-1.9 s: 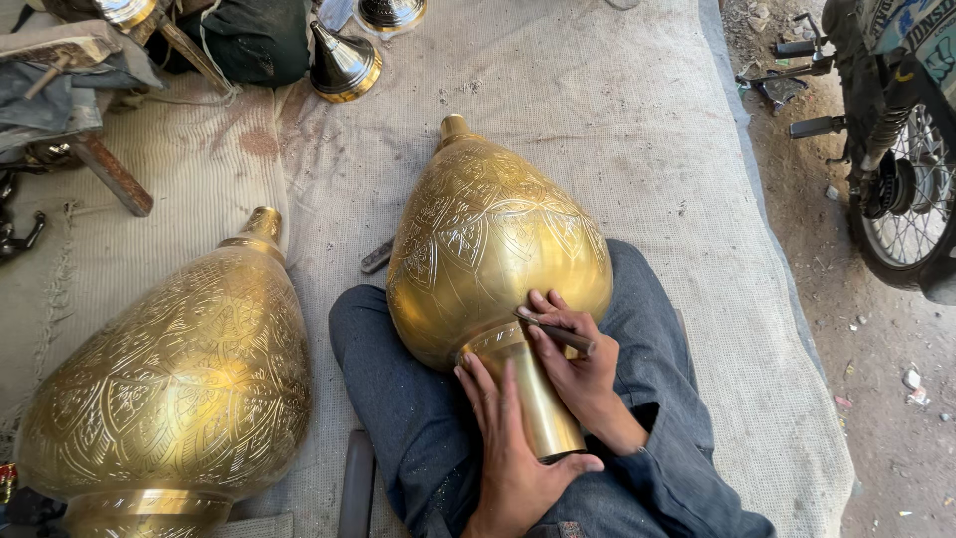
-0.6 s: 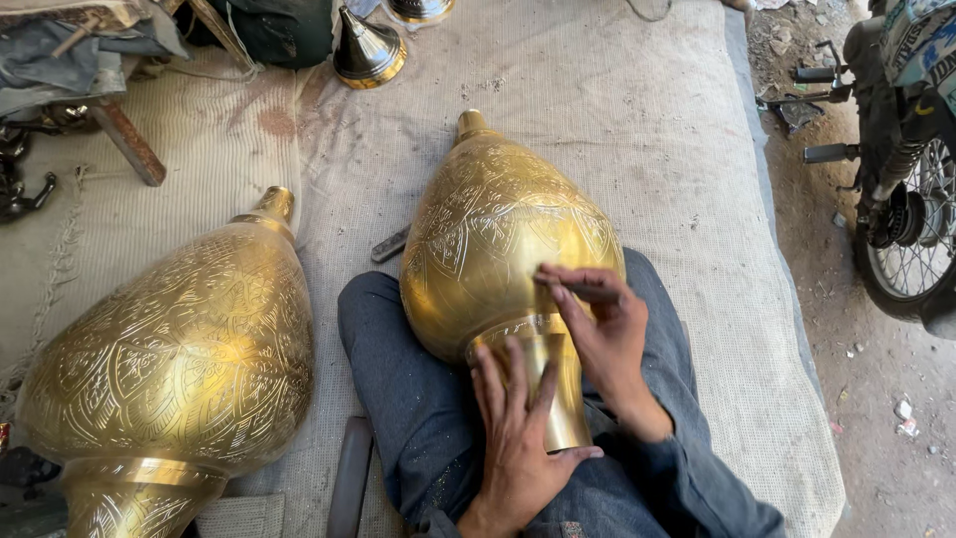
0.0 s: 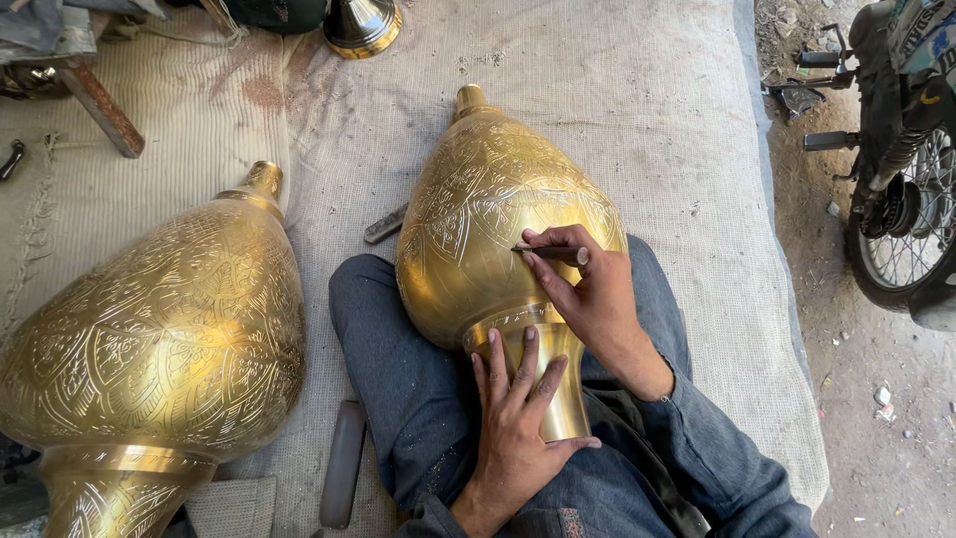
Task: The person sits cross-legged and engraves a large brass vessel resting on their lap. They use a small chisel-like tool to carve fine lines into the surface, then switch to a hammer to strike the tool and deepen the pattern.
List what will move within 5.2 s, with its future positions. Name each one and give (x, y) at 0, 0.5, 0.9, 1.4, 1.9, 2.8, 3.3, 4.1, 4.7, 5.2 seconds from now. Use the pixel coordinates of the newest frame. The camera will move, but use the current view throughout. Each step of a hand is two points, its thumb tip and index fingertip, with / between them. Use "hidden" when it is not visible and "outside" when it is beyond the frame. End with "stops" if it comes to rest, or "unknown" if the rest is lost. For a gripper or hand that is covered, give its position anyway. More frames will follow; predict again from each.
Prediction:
small metal engraving chisel: (553, 253) (553, 261) (559, 278) (566, 295) (572, 303) (614, 265) (599, 255) (594, 282) (583, 300) (579, 301)
right hand: (530, 260)/(538, 240) (533, 273)/(546, 249) (536, 287)/(549, 262) (547, 306)/(546, 263) (548, 310)/(548, 279) (590, 265)/(601, 251) (576, 250)/(582, 249) (570, 275)/(579, 262) (560, 293)/(573, 285) (556, 297)/(567, 285)

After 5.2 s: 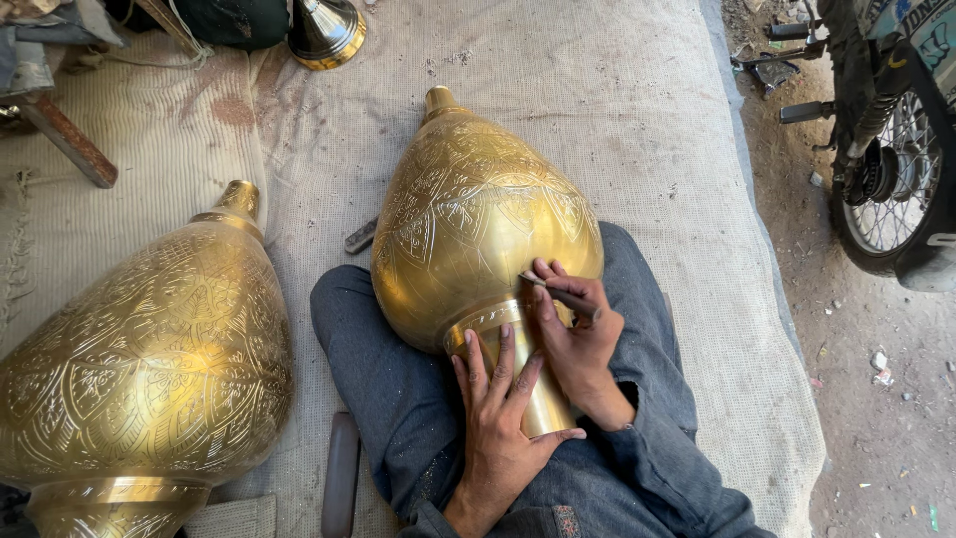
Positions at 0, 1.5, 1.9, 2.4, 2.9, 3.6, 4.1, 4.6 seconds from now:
small metal engraving chisel: (560, 294) (555, 308) (552, 308) (560, 364) (534, 356) (538, 245) (533, 250) (537, 264)
left hand: (586, 438)/(539, 355) (586, 439)/(538, 356) (588, 439)/(539, 352) (455, 374)/(507, 362) (457, 384)/(509, 358) (593, 441)/(558, 366) stops
right hand: (537, 292)/(547, 280) (534, 303)/(545, 292) (531, 305)/(541, 294) (537, 365)/(543, 355) (517, 364)/(522, 352) (514, 248)/(518, 231) (513, 261)/(523, 241) (514, 274)/(529, 255)

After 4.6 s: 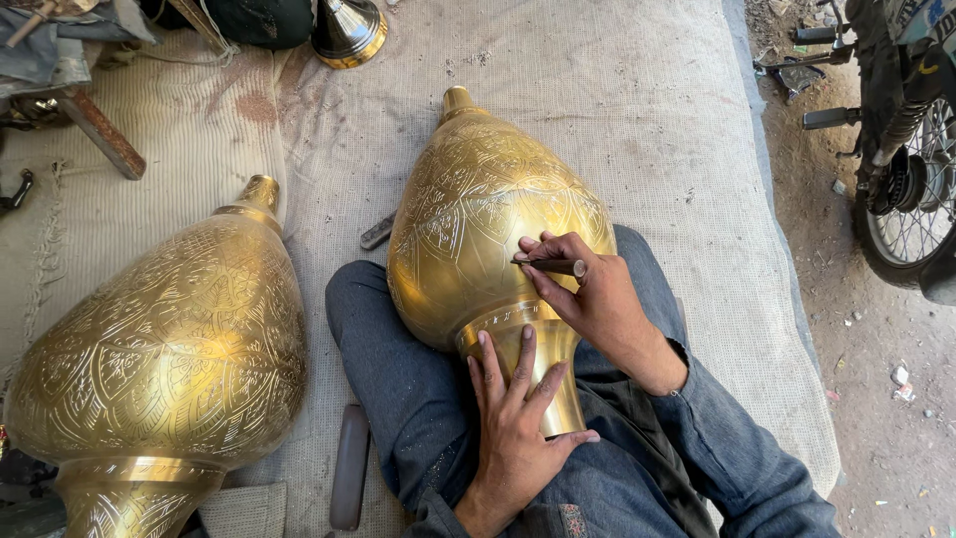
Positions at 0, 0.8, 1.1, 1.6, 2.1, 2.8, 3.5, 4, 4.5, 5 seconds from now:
small metal engraving chisel: (550, 265) (549, 268) (554, 275) (561, 290) (569, 300) (570, 301) (552, 278) (547, 272) (554, 281) (562, 295)
right hand: (526, 274)/(542, 255) (527, 277)/(540, 257) (533, 283)/(544, 264) (543, 301)/(542, 271) (544, 308)/(544, 279) (545, 310)/(544, 279) (531, 282)/(536, 265) (526, 282)/(534, 262) (532, 289)/(543, 272) (542, 303)/(542, 278)

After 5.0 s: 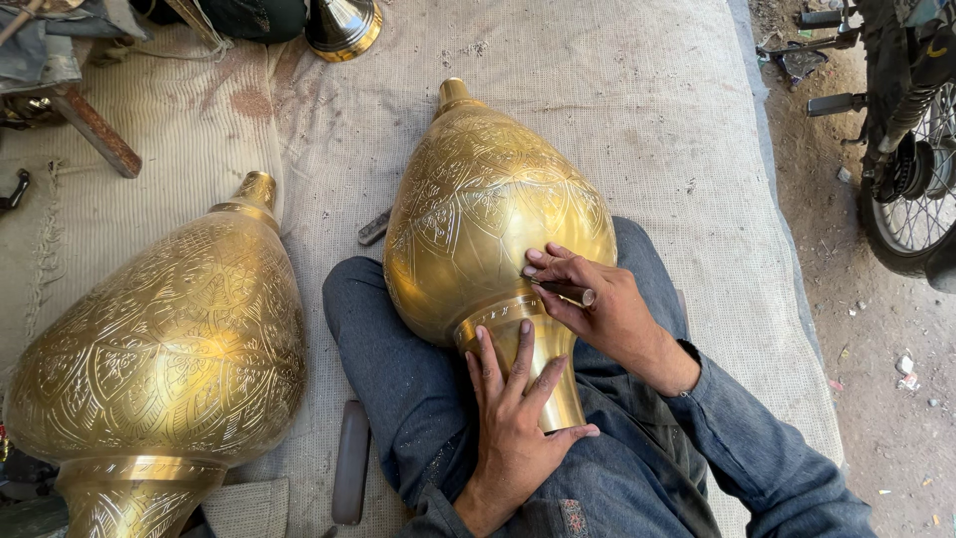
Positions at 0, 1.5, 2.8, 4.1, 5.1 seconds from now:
small metal engraving chisel: (560, 288) (590, 251) (578, 290) (566, 308) (568, 306)
left hand: (597, 440)/(564, 363) (591, 441)/(559, 365) (592, 439)/(556, 369) (596, 439)/(539, 349) (598, 438)/(545, 347)
right hand: (540, 297)/(540, 272) (569, 248)/(580, 236) (556, 282)/(568, 274) (543, 303)/(555, 294) (543, 300)/(553, 288)

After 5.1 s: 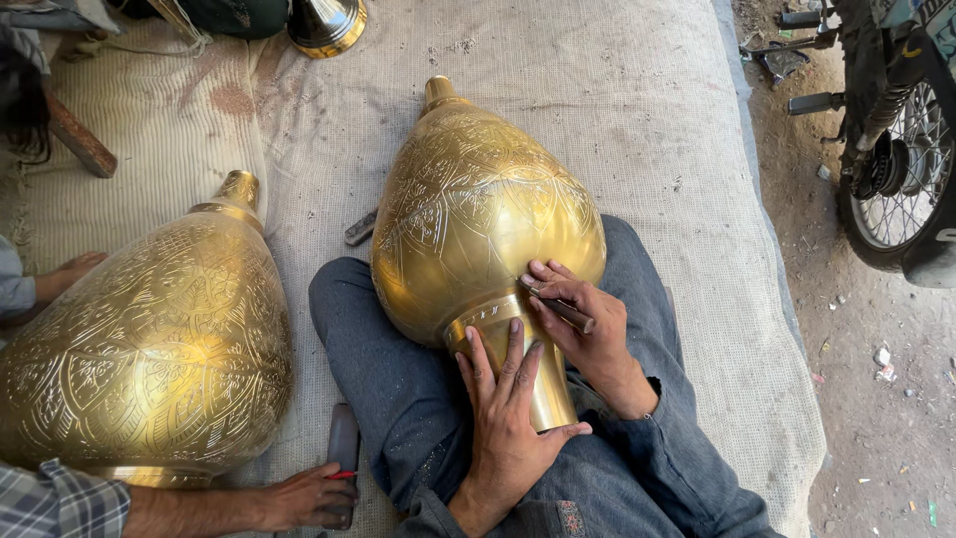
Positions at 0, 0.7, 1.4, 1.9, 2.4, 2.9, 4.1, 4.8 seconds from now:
small metal engraving chisel: (559, 305) (558, 304) (574, 345) (533, 374) (524, 387) (567, 274) (524, 239) (530, 253)
left hand: (589, 437)/(536, 347) (587, 438)/(534, 349) (470, 395)/(441, 351) (439, 357)/(503, 342) (463, 370)/(521, 363) (493, 367)/(524, 353) stops
right hand: (533, 300)/(544, 288) (531, 303)/(543, 286) (553, 349)/(561, 338) (514, 384)/(519, 372) (508, 400)/(512, 385) (542, 275)/(549, 259) (500, 246)/(510, 230) (510, 265)/(526, 243)

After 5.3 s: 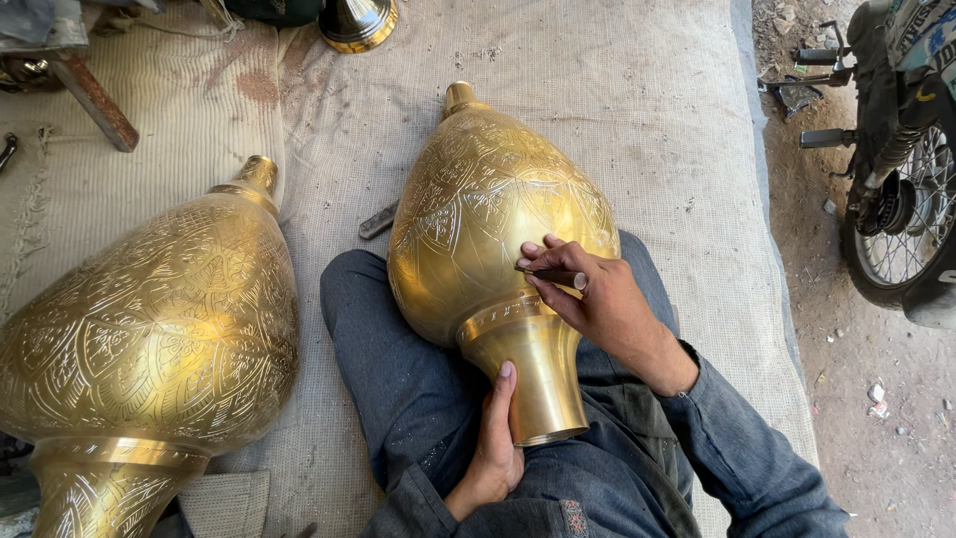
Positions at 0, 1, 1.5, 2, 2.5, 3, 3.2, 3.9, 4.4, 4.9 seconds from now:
small metal engraving chisel: (553, 275) (566, 291) (573, 280) (591, 250) (588, 247) (585, 267) (582, 275) (589, 251) (588, 262) (580, 284)
right hand: (531, 285)/(541, 267) (545, 302)/(546, 275) (548, 289)/(554, 271) (571, 248)/(581, 239) (566, 245)/(576, 239) (561, 262)/(575, 254) (561, 271)/(574, 260) (565, 247)/(576, 238) (564, 258)/(577, 251) (557, 278)/(570, 268)

